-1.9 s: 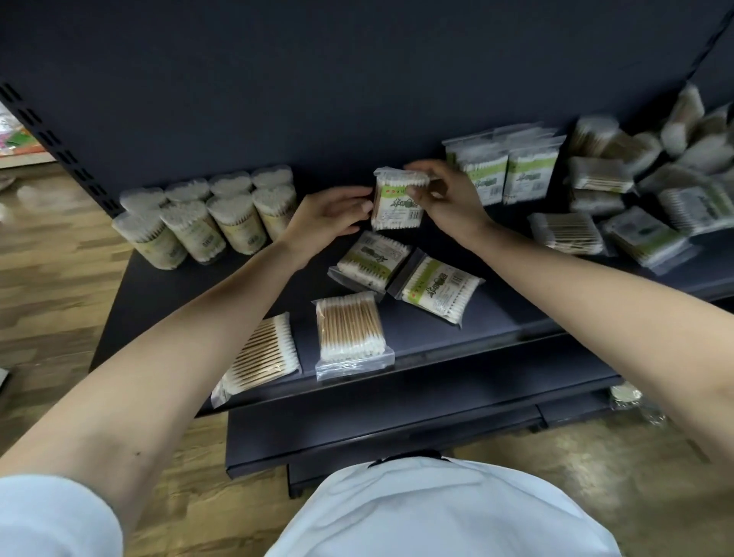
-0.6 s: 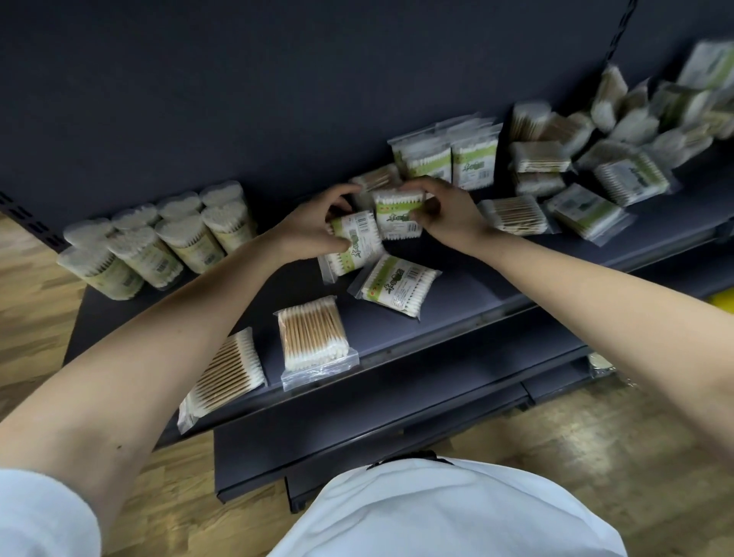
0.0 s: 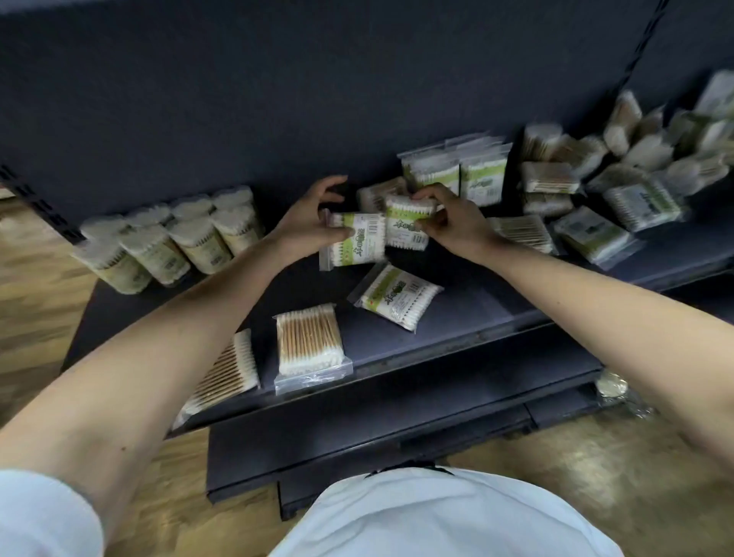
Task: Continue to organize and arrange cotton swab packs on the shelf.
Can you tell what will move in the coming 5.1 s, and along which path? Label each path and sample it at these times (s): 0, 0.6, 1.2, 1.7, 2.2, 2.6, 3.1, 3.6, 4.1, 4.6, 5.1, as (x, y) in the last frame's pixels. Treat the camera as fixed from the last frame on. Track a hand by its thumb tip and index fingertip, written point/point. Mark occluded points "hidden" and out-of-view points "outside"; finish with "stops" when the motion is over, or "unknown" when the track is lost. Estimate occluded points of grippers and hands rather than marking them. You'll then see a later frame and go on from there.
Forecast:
green-label cotton swab bag: (407, 223) (425, 221) (485, 211) (491, 200) (484, 195) stops
green-label cotton swab bag: (356, 240) (389, 233) (422, 221) (445, 202) (450, 199) (442, 201) stops
green-label cotton swab bag: (398, 295) (398, 295) (398, 295) (398, 295) (398, 295) (398, 295) (398, 295) (396, 295) (329, 263) (232, 265) (208, 282)
left hand: (353, 232)/(346, 178) (378, 251)/(400, 209) (412, 222)/(415, 193) (434, 204)/(430, 178) (442, 204)/(431, 177) (435, 200)/(411, 163) (384, 302)/(380, 271) (362, 279)/(367, 270) (302, 229)/(309, 226) (234, 277)/(210, 263) (213, 291)/(187, 284)
right hand: (417, 224)/(414, 200) (436, 217)/(432, 202) (504, 207)/(496, 193) (498, 202)/(498, 172) (492, 203)/(493, 165) (489, 178)/(490, 140) (376, 204)/(369, 181) (372, 212)/(365, 198) (332, 246)/(323, 231) (246, 246)/(240, 232) (230, 276)/(218, 251)

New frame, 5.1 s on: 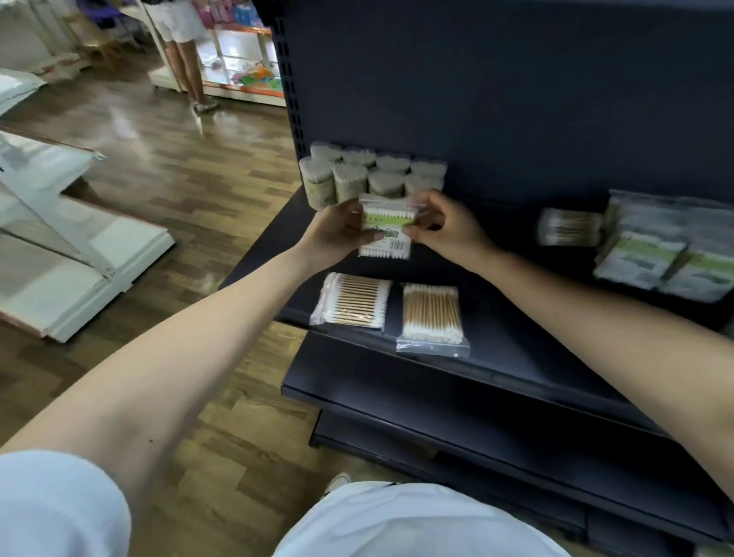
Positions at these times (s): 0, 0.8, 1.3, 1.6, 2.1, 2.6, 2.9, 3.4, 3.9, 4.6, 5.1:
green-label cotton swab bag: (387, 229) (676, 257) (668, 258) (688, 269) (695, 270) (709, 271) outside (719, 284) stops
green-label cotton swab bag: (432, 318) (426, 320) (518, 300) (621, 262) (608, 315) (641, 270) (658, 272) (655, 272) (652, 269) stops
heart-shaped cotton swab tub: (570, 227) (570, 227) (570, 227) (570, 227) (570, 227) (570, 227) (570, 227) (570, 227) (570, 227) (573, 228) (529, 219)
left hand: (384, 238)/(368, 223) (440, 326)/(442, 296) (541, 305)/(537, 264) (626, 269)/(622, 238) (624, 315)/(609, 277) (638, 259)/(638, 236) (659, 258)/(651, 240) (655, 260)/(648, 239) (653, 273)/(639, 223) (568, 245)/(562, 198) (539, 228)/(509, 212)
right hand: (403, 232)/(406, 208) (703, 258)/(714, 236) (696, 260)/(703, 237) (714, 269)/(720, 247) (715, 268)/(722, 247) (732, 268)/outside outside outside outside outside (618, 244)/(624, 205)

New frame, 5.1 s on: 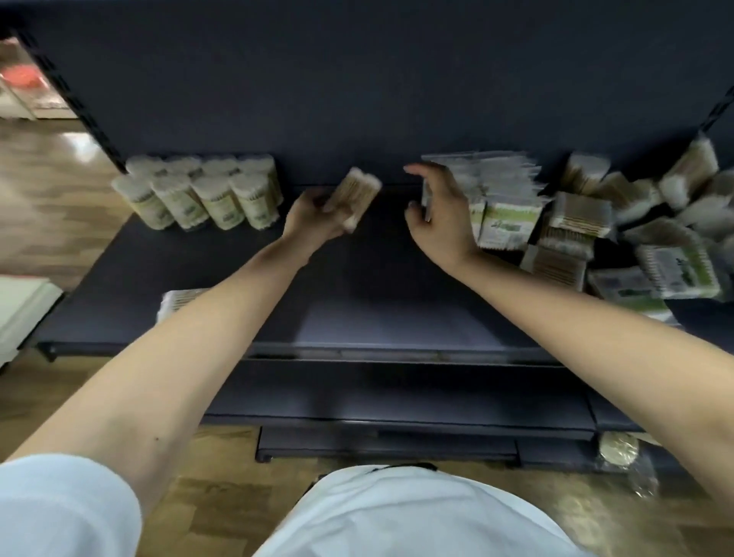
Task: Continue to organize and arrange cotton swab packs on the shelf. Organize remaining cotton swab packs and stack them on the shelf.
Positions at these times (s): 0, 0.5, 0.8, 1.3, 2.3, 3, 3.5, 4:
green-label cotton swab bag: (180, 303) (180, 303) (180, 303) (186, 308) (203, 296) (340, 265) (513, 275) (499, 250)
heart-shaped cotton swab tub: (352, 198) (281, 239) (265, 226) (242, 236) (214, 220) stops
left hand: (356, 204)/(335, 194) (263, 227)/(268, 230) (211, 270)/(203, 253) (209, 311)/(197, 278) (209, 292)/(198, 265) (352, 303)/(351, 241) (482, 285)/(476, 218) (489, 257)/(483, 221)
right hand: (413, 206)/(410, 170) (292, 261)/(279, 216) (251, 239)/(275, 203) (235, 251)/(259, 207) (217, 239)/(240, 232) (360, 259)/(368, 236) (520, 297)/(558, 285) (497, 308)/(500, 287)

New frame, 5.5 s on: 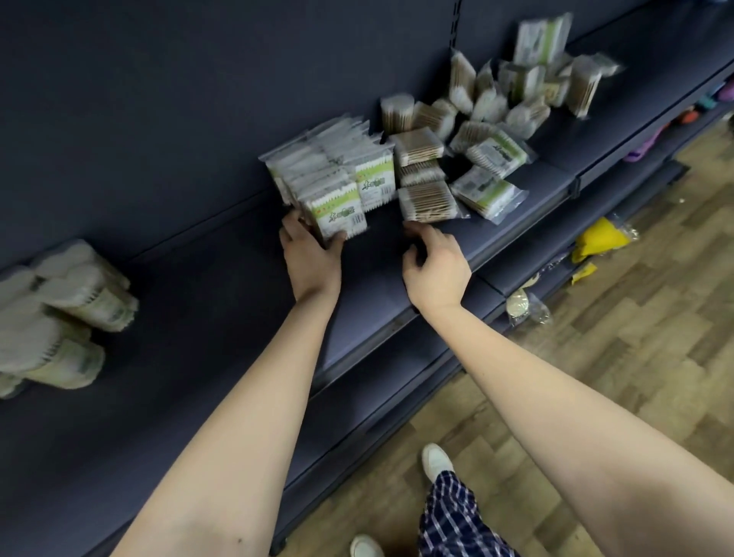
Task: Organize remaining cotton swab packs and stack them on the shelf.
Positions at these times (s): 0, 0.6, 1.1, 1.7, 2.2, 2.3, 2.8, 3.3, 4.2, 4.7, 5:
heart-shaped cotton swab tub: (397, 113) (397, 113) (397, 113) (397, 113) (403, 107) (397, 111) (392, 118) (389, 76) (326, 247) (178, 395) (123, 418)
heart-shaped cotton swab tub: (431, 119) (431, 119) (431, 119) (431, 119) (431, 119) (431, 119) (431, 119) (425, 118) (347, 203) (226, 328) (189, 350)
green-label cotton swab bag: (499, 153) (499, 153) (499, 153) (489, 159) (480, 169) (480, 169) (480, 169) (480, 169) hidden hidden hidden
left hand: (341, 233)/(300, 211) (351, 229)/(305, 210) (349, 220)/(311, 195) (449, 167)/(435, 129) (433, 104)/(402, 69) (425, 107)/(391, 76) (417, 118)/(393, 99) (433, 63)/(378, 42) (371, 234)/(313, 210) (209, 391)/(137, 366) (177, 416)/(75, 427)
right hand: (413, 249)/(407, 222) (414, 244)/(409, 223) (431, 218)/(432, 195) (520, 162)/(522, 142) (498, 105)/(498, 81) (489, 103)/(488, 81) (458, 110)/(452, 91) (433, 118)/(426, 110) (378, 217)/(327, 159) (234, 336)/(198, 302) (174, 384)/(167, 317)

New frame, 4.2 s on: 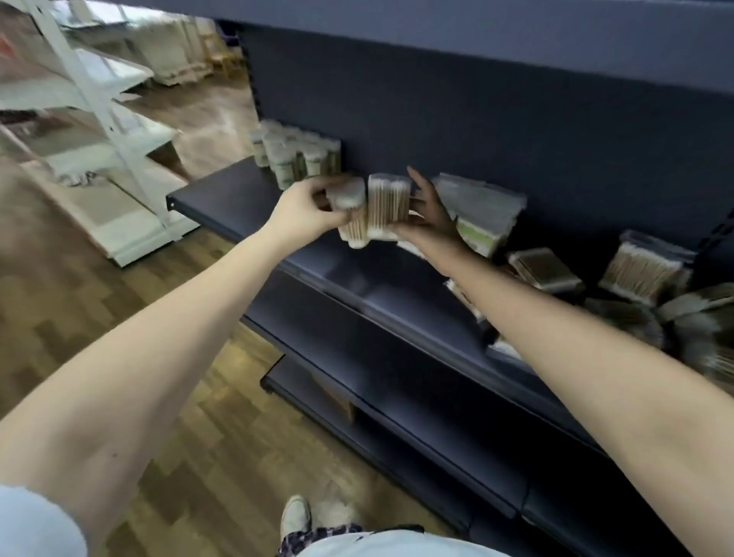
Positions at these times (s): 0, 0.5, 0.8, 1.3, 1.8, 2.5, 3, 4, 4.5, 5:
heart-shaped cotton swab tub: (350, 210) (263, 205) (257, 199) (245, 180) (226, 168) (231, 167) (237, 161) (242, 155) stops
heart-shaped cotton swab tub: (389, 207) (300, 204) (292, 203) (281, 190) (257, 175) (257, 171) (253, 166) (259, 161) stops
left hand: (356, 217)/(353, 182) (264, 209)/(265, 178) (261, 214)/(248, 185) (252, 193)/(235, 180) (239, 182)/(218, 167) (232, 186)/(243, 163) (236, 181)/(238, 161) (233, 170)/(240, 151) (233, 163)/(236, 155) (220, 182)/(232, 175)
right hand: (392, 229)/(406, 176) (295, 208)/(304, 184) (271, 204)/(303, 185) (260, 204)/(285, 170) (237, 191)/(268, 162) (243, 186)/(262, 172) (235, 173)/(258, 177) (252, 172)/(272, 174) (257, 169)/(272, 175) (264, 182)/(274, 175)

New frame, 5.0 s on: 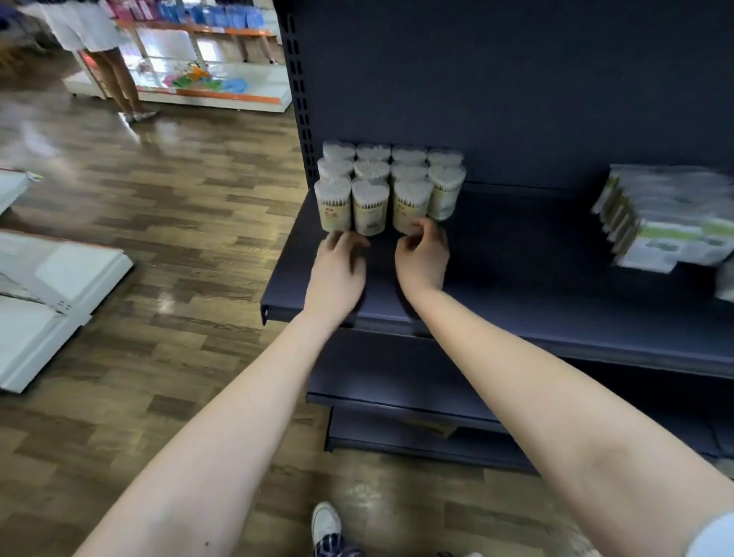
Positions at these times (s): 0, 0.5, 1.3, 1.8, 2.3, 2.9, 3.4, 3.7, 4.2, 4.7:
left hand: (352, 259)/(361, 243) (402, 261)/(396, 228) outside outside outside outside outside outside (726, 201)/(725, 189) outside/(724, 224)
right hand: (409, 238)/(412, 223) (424, 248)/(433, 206) outside outside outside outside outside outside outside outside

